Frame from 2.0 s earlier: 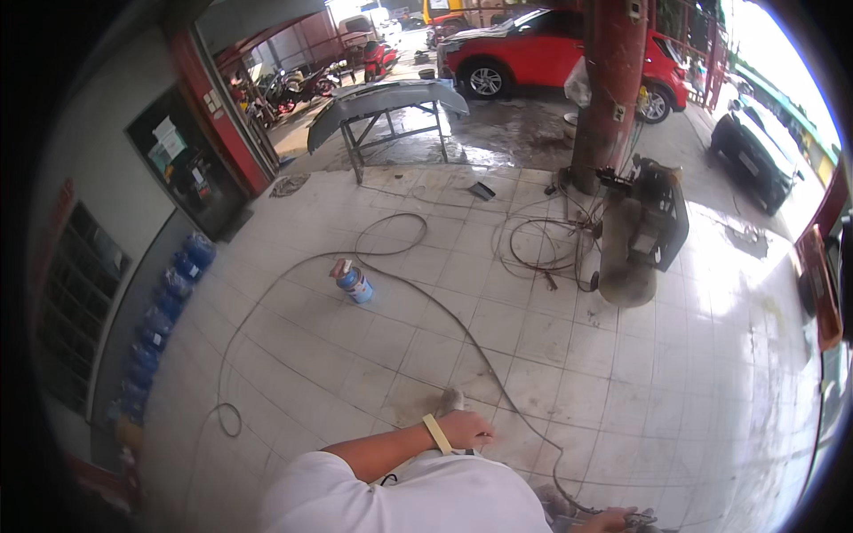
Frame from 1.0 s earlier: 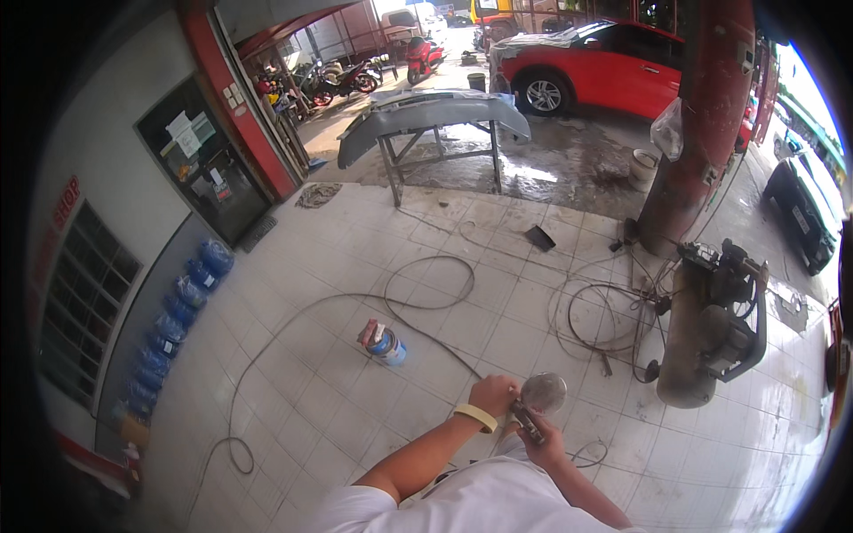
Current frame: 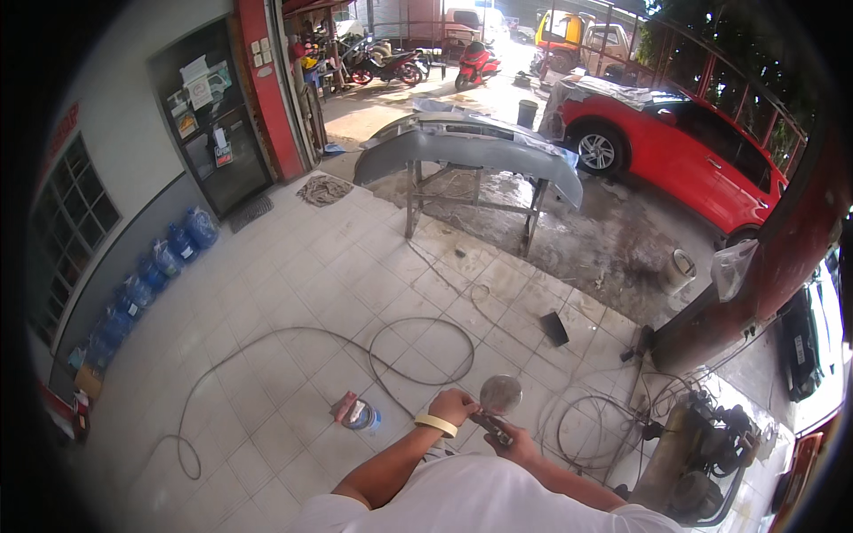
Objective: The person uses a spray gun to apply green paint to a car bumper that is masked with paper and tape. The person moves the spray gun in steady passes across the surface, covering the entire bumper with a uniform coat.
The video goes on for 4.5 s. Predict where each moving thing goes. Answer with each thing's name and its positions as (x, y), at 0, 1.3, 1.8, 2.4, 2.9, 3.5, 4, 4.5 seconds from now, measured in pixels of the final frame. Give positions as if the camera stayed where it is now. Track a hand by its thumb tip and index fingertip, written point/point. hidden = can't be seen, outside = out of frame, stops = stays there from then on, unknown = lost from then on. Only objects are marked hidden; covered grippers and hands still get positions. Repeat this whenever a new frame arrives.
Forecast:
metal spray gun with paint cup: (496, 410) (492, 235) (537, 212) (580, 180) (603, 167) (591, 145) (575, 135) (586, 143)
long gray air hose: (376, 373) (406, 212) (449, 190) (479, 141) (537, 126) (587, 139) (599, 157) (617, 164)
left hand: (477, 407)/(471, 406) (477, 233)/(475, 236) (526, 207)/(523, 211) (572, 178)/(569, 181) (595, 167)/(593, 169) (589, 149)/(588, 152) (597, 160)/(595, 161) (608, 155)/(607, 154)
right hand: (486, 439)/(488, 419) (498, 248)/(495, 240) (539, 220)/(538, 212) (577, 182)/(578, 180) (608, 169)/(605, 167) (603, 147)/(595, 145) (584, 141)/(578, 142) (596, 148)/(589, 150)

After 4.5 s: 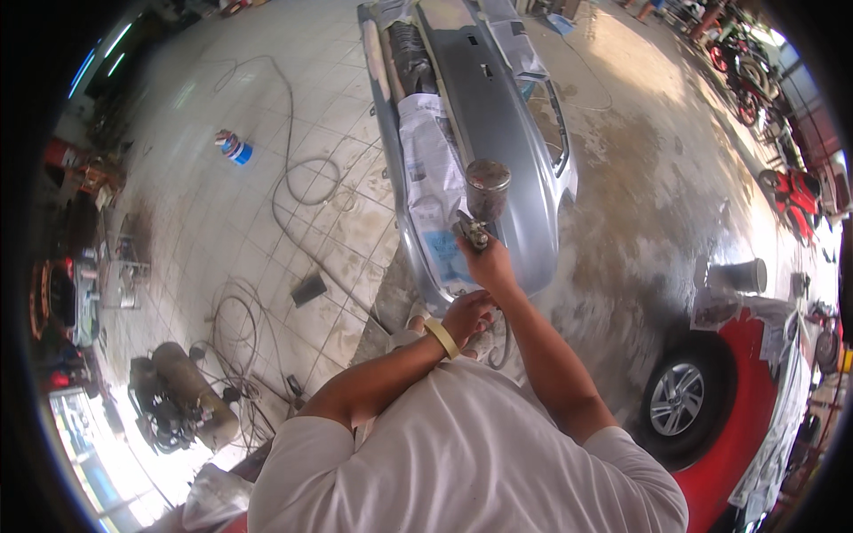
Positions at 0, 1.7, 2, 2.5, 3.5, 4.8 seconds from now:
metal spray gun with paint cup: (480, 209) (457, 200) (447, 213) (435, 193) (400, 238) (396, 252)
long gray air hose: (309, 256) (318, 279) (313, 281) (299, 290) (265, 251) (272, 248)
left hand: (491, 301)/(498, 300) (393, 348)/(396, 350) (392, 353)/(395, 356) (379, 373)/(381, 374) (307, 331)/(309, 335) (315, 339)/(317, 343)
right hand: (459, 239)/(470, 229) (435, 235)/(448, 243) (429, 249)/(441, 248) (419, 228)/(433, 237) (372, 253)/(390, 244) (369, 258)/(389, 251)

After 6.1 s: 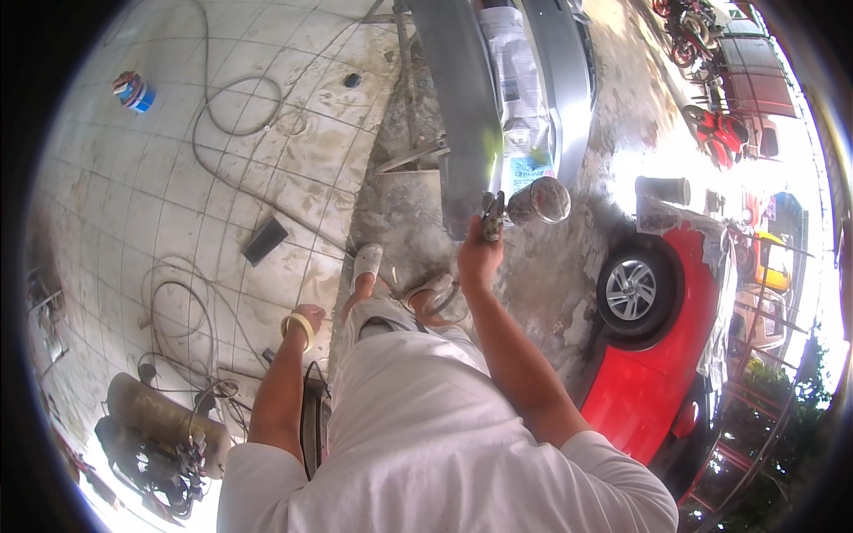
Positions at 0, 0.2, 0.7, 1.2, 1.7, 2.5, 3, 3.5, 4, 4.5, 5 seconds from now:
metal spray gun with paint cup: (517, 208) (516, 200) (516, 181) (520, 194) (556, 265) (552, 273) (534, 270) (539, 261) (543, 264) (553, 261) (554, 260)
long gray air hose: (277, 209) (275, 210) (272, 209) (275, 212) (302, 207) (425, 274) (395, 269) (398, 266) (408, 273) stops
left hand: (320, 312)/(319, 317) (318, 312)/(319, 316) (319, 315)/(319, 320) (318, 315)/(319, 318) (340, 302)/(338, 309) (423, 386)/(401, 379) (426, 388)/(402, 391) (430, 392)/(408, 397) stops
right hand: (476, 217)/(489, 214) (475, 207)/(491, 202) (473, 184)/(493, 178) (477, 202)/(485, 201) (524, 275)/(522, 276) (531, 294)/(539, 278) (515, 291)/(522, 277) (519, 282)/(524, 271) (523, 285)/(530, 270) (533, 279)/(537, 269) (532, 279)/(535, 269)

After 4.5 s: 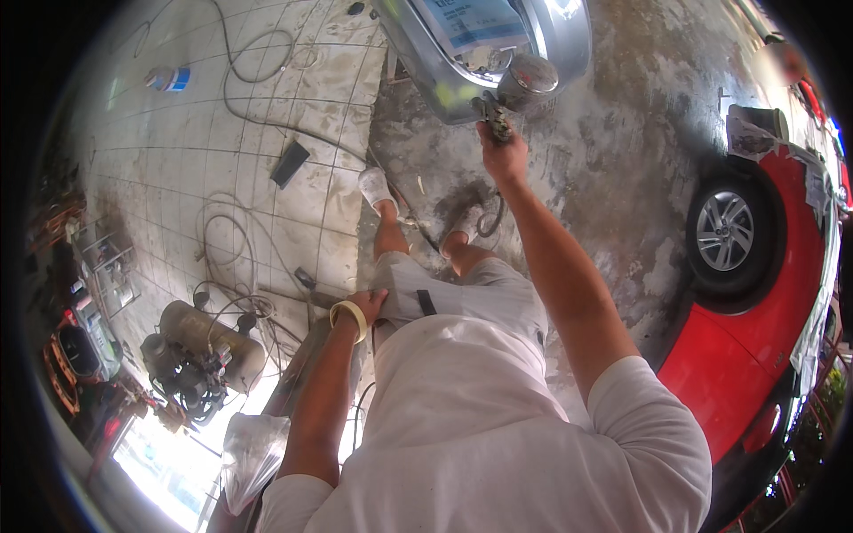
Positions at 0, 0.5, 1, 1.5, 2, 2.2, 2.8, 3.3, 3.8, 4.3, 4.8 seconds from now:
metal spray gun with paint cup: (509, 101) (511, 101) (503, 105) (449, 92) (416, 99) (434, 120) (435, 115) (446, 117) (556, 193) (658, 145) (718, 79)
long gray air hose: (297, 129) (294, 127) (287, 121) (257, 118) (243, 108) (245, 119) (259, 112) (261, 102) (243, 125) (279, 74) outside
left hand: (384, 291)/(372, 300) (385, 291)/(372, 300) (376, 283)/(364, 294) (331, 252)/(319, 267) (287, 211)/(287, 220) (293, 227)/(294, 234) (290, 229)/(291, 236) (297, 220)/(299, 225) (356, 215)/(353, 212) (409, 188)/(404, 185) (562, 114)/(540, 118)
right hand: (479, 126)/(492, 117) (478, 125)/(490, 119) (468, 129)/(484, 122) (415, 119)/(438, 108) (384, 118)/(404, 108) (398, 134)/(419, 122) (404, 129)/(425, 121) (415, 130)/(436, 122) (516, 208)/(536, 188) (625, 162)/(628, 148) (697, 92)/(697, 77)

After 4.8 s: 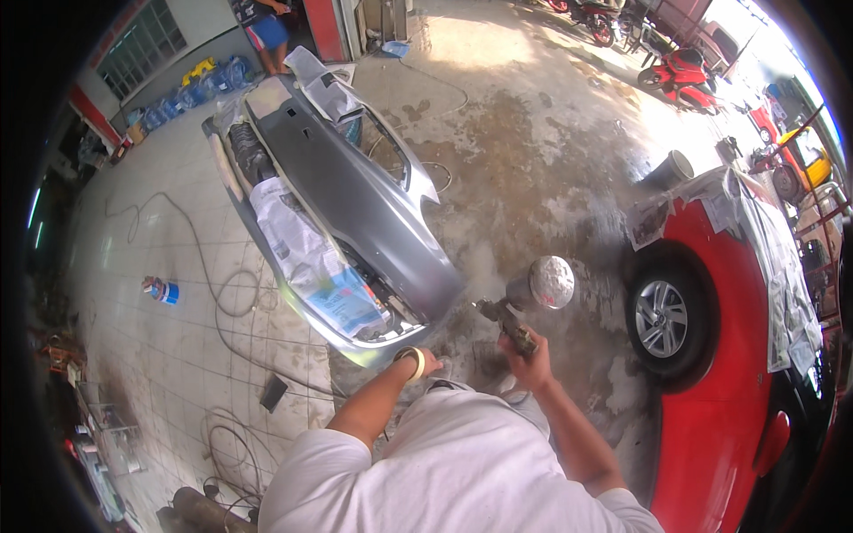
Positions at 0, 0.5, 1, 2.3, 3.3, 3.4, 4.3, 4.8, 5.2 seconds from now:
metal spray gun with paint cup: (526, 306) (579, 228) (560, 178) (441, 45) (367, 58) (364, 55) (350, 43) (347, 40) (359, 49)
long gray air hose: (273, 372) (435, 327) (511, 271) (475, 87) (423, 74) (421, 73) (423, 55) (419, 51) (424, 66)
left hand: (441, 365)/(430, 369) (465, 342)/(448, 346) (478, 367)/(476, 380) (539, 236)/(546, 247) (452, 193)/(454, 204) (451, 197)/(451, 206) (483, 186)/(479, 189) (476, 188)/(472, 192) (464, 198)/(462, 203)
right hand: (502, 340)/(506, 319) (579, 259)/(572, 239) (568, 200)/(561, 198) (450, 54)/(448, 58) (374, 68)/(372, 70) (369, 64)/(368, 66) (357, 51)/(366, 56) (354, 46)/(357, 54) (362, 59)/(368, 64)

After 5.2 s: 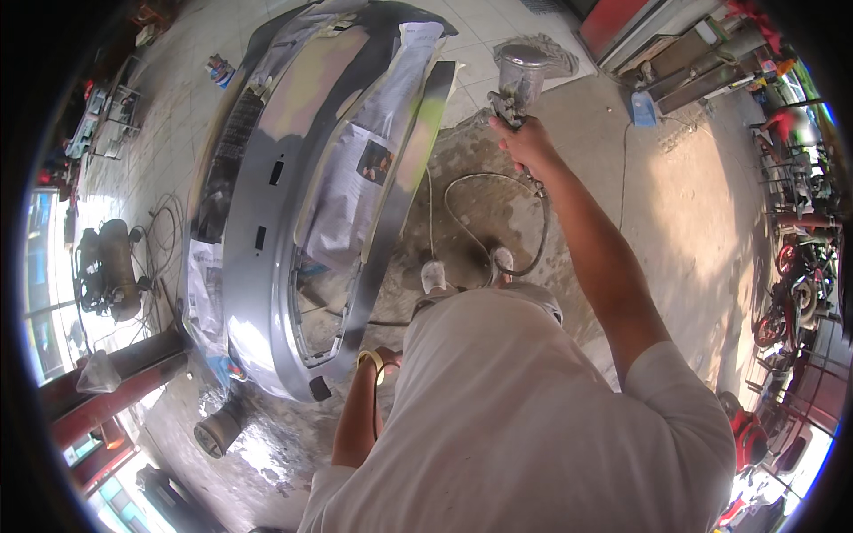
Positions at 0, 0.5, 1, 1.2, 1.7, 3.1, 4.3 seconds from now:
metal spray gun with paint cup: (514, 91) (480, 91) (511, 113) (492, 118) (517, 136) (450, 199) (496, 198)
long gray air hose: (540, 248) (520, 267) (527, 282) (525, 292) (517, 291) (455, 342) (465, 318)
left hand: (399, 366)/(401, 359) (386, 369)/(388, 363) (398, 393)/(397, 385) (400, 399)/(400, 396) (394, 414)/(394, 413) (358, 405)/(358, 407) (352, 404)/(351, 407)
right hand: (487, 119)/(495, 131) (456, 124)/(462, 135) (480, 143)/(488, 154) (466, 153)/(469, 161) (481, 164)/(490, 168) (423, 220)/(434, 219) (450, 215)/(462, 223)

